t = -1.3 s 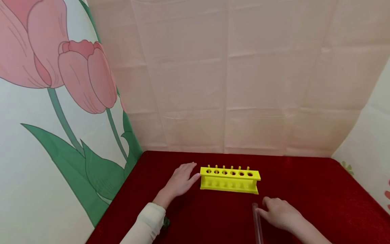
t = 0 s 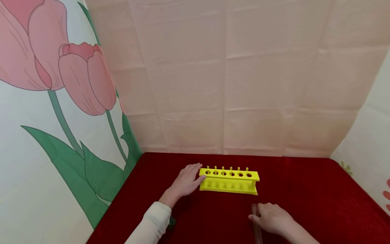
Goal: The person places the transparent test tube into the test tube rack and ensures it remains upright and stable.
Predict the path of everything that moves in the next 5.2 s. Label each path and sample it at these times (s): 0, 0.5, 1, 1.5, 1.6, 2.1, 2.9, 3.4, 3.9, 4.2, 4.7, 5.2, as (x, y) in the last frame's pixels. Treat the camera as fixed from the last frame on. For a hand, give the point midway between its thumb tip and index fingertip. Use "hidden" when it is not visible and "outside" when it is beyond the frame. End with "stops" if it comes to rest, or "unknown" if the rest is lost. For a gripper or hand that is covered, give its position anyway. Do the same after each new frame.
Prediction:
transparent test tube: (257, 226) (257, 226) (256, 227) (256, 227) (255, 226) (254, 222) (253, 217) (255, 216) (254, 213) (254, 210) (254, 208) (252, 205)
right hand: (261, 219) (260, 223) (259, 223) (255, 216) (256, 217) (256, 215) (252, 207) (253, 203) (253, 198) (253, 196) (253, 194) (253, 192)

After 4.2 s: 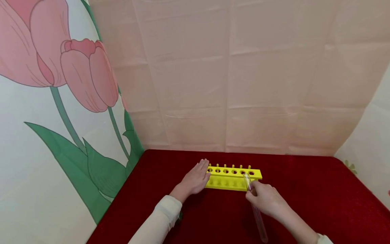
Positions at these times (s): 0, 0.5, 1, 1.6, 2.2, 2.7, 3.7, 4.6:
transparent test tube: (256, 208) (256, 206) (254, 203) (253, 201) (251, 195) (249, 188) (246, 183) (244, 180)
right hand: (255, 194) (256, 192) (255, 190) (254, 188) (252, 182) (251, 176) (248, 172) (247, 170)

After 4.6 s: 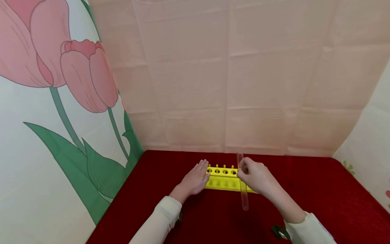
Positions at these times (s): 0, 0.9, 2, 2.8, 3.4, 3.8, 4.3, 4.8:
transparent test tube: (243, 182) (240, 174) (234, 163) (229, 159) (225, 157) (222, 156) (219, 154) (216, 153)
right hand: (246, 171) (244, 167) (239, 157) (234, 153) (229, 151) (227, 149) (224, 148) (221, 148)

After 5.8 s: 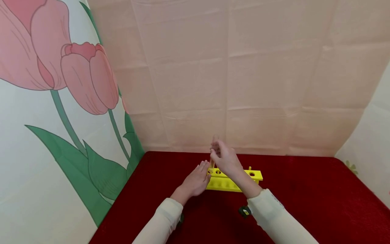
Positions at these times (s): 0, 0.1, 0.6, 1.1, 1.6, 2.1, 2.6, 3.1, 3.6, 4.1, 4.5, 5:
transparent test tube: (213, 155) (213, 155) (212, 157) (212, 158) (211, 159) (211, 160) (210, 161) (210, 162) (210, 164) stops
right hand: (217, 149) (217, 149) (216, 150) (216, 152) (215, 153) (215, 155) (215, 157) (215, 159) (215, 160) stops

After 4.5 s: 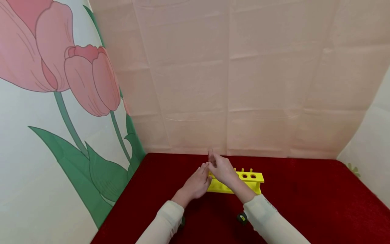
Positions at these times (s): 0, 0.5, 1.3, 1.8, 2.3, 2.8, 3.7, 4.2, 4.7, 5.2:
right hand: (215, 163) (214, 163) (215, 164) (215, 164) (215, 163) (216, 163) (217, 163) (221, 162) (226, 161) (232, 160)

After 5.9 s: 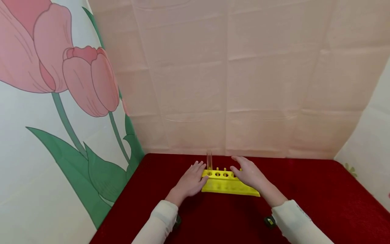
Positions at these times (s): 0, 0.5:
right hand: (239, 163) (247, 164)

